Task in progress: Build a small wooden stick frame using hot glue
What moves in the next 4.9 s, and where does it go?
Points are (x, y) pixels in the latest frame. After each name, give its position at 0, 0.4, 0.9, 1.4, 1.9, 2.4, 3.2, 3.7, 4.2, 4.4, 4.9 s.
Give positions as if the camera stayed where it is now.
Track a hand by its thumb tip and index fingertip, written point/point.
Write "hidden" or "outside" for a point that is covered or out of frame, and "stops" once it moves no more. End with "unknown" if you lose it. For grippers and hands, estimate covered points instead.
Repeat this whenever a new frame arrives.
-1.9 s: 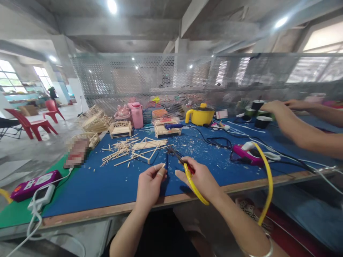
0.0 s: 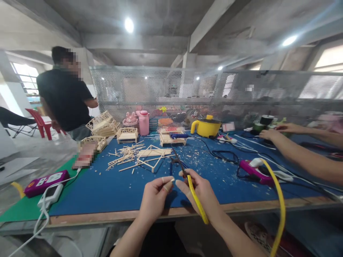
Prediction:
yellow and red handled scissors: (189, 180) (183, 177) (186, 176) (183, 188) (184, 191) (182, 185) (183, 173) (188, 174) (181, 189) (180, 190) (201, 171)
short wooden stick piece: (172, 181) (167, 179) (164, 176) (165, 178) (165, 181) (167, 177) (169, 180) (170, 179) (164, 180) (164, 180) (170, 180)
left hand: (173, 181)/(176, 179) (171, 180)/(168, 172) (168, 177)/(169, 178) (169, 180)/(171, 178) (169, 182)/(173, 184) (169, 180)/(169, 178) (171, 183)/(172, 177) (172, 181)/(173, 179) (167, 181)/(168, 178) stops
right hand: (177, 181)/(179, 176) (171, 178)/(172, 172) (173, 176)/(174, 172) (174, 202)/(177, 183) (174, 198)/(176, 187) (172, 191)/(175, 180) (172, 179)/(173, 168) (181, 177)/(177, 166) (173, 200)/(175, 181) (171, 199)/(174, 181) (195, 175)/(199, 166)

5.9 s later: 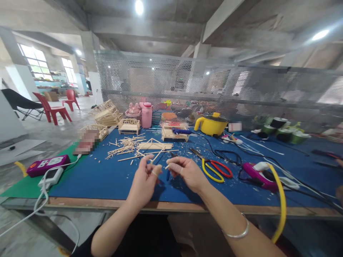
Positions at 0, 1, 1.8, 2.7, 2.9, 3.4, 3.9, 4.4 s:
wooden stick frame: (151, 150) (161, 136) (146, 152) (164, 156) (157, 160) (162, 159) (162, 143) (169, 145)
short wooden stick piece: (167, 167) (182, 170) (165, 156) hidden hidden hidden (163, 156) (165, 151)
left hand: (158, 163)/(154, 157) (148, 134)/(153, 141) (160, 168)/(161, 170) (157, 179)/(159, 182) (155, 180)/(157, 183) (155, 180)/(158, 178) (157, 145)/(155, 153) (163, 153)/(161, 145)
right hand: (169, 164)/(168, 163) (181, 169)/(182, 170) (165, 159)/(162, 156) (160, 174)/(157, 172) (163, 177)/(160, 174) (160, 183)/(157, 182) (164, 161)/(163, 156) (166, 153)/(168, 152)

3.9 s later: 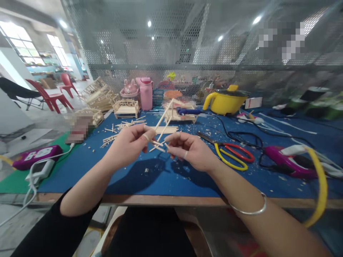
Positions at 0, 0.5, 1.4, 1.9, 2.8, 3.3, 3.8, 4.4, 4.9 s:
wooden stick frame: (163, 127) (173, 129) (166, 139) (166, 141) (166, 141) (164, 129) (162, 141) (166, 150) (167, 152)
left hand: (156, 131)/(155, 141) (165, 141)/(163, 130) (168, 146)/(169, 135) (167, 146)/(168, 132) (167, 146)/(166, 133) (149, 145)/(141, 129) (146, 159)/(139, 143) (149, 166)/(143, 152) (151, 165)/(145, 152)
right hand: (167, 151)/(165, 144) (169, 141)/(171, 139) (166, 143)/(168, 141) (167, 143)/(171, 138) (175, 141)/(175, 140) (226, 114)/(226, 110) (213, 111)/(208, 110) (182, 114)/(180, 109) (186, 110)/(189, 105)

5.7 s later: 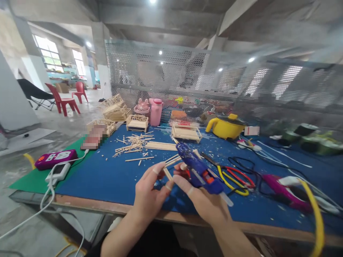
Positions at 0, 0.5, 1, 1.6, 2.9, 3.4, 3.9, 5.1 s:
wooden stick frame: (177, 163) (169, 155) (159, 153) (149, 158) (167, 164) stops
blue hot glue gun: (199, 171) (217, 174) (202, 161) (216, 182) (204, 203) (199, 206) (195, 203) (195, 202)
left hand: (172, 179)/(167, 164) (162, 172)/(154, 157) (150, 163)/(141, 155) (156, 178)/(156, 176) (166, 196)/(169, 192) (158, 192)/(170, 190) stops
right hand: (178, 173)/(179, 167) (191, 175)/(192, 173) (191, 164)/(193, 166) (196, 180)/(192, 182) (207, 213)/(204, 200) (203, 217)/(198, 204) (199, 214)/(193, 202) (200, 215)/(193, 199)

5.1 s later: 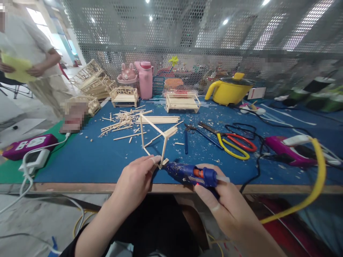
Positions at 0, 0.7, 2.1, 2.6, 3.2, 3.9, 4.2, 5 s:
wooden stick frame: (157, 138) (158, 138) (156, 135) (174, 110) (160, 98) (160, 98) (160, 100) (154, 98)
blue hot glue gun: (192, 174) (224, 140) (192, 94) stops
short wooden stick piece: (179, 143) (179, 143) (179, 143) (179, 143) (179, 142) (163, 126) (162, 127) hidden
left hand: (152, 167)/(164, 162) (152, 166)/(163, 161) (148, 166)/(162, 155) (154, 123)/(159, 123) (148, 123)/(153, 120) (152, 129)/(159, 126) (149, 130)/(159, 127) (151, 125)/(155, 122)
right hand: (197, 184)/(190, 170) (220, 145)/(216, 136) (165, 122)/(157, 119) (197, 92)/(187, 94) (181, 142)/(183, 144) (171, 124)/(167, 127) (170, 125)/(165, 128) (176, 123)/(170, 115)

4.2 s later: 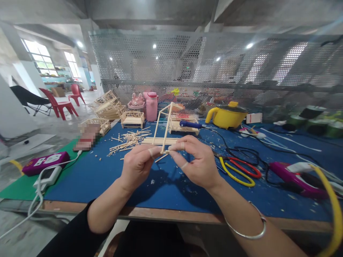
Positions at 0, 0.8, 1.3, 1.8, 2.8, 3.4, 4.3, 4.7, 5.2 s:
wooden stick frame: (165, 128) (160, 127) (161, 127) (162, 128) (166, 124) (156, 114) (161, 116) (167, 127) (162, 139)
long wooden stick: (161, 158) (161, 158) (161, 158) (161, 158) (161, 158) (170, 154) (163, 139) hidden hidden
blue handled pliers: (192, 158) (192, 158) (192, 158) (192, 158) (192, 158) (192, 158) (191, 157) (193, 149) hidden
left hand: (154, 153)/(163, 151) (156, 149)/(159, 146) (155, 150)/(158, 146) (157, 152)/(161, 148) (149, 135)/(156, 132) (144, 129)/(150, 125) (147, 131)/(154, 128) (151, 136)/(158, 133) (151, 138)/(161, 137)
right hand: (173, 150)/(169, 152) (178, 148)/(173, 142) (173, 150)/(166, 147) (168, 154)/(165, 143) (191, 144)/(195, 141) (187, 154)/(181, 152) (182, 164)/(190, 149) (185, 159)/(199, 146) (173, 141)/(166, 139)

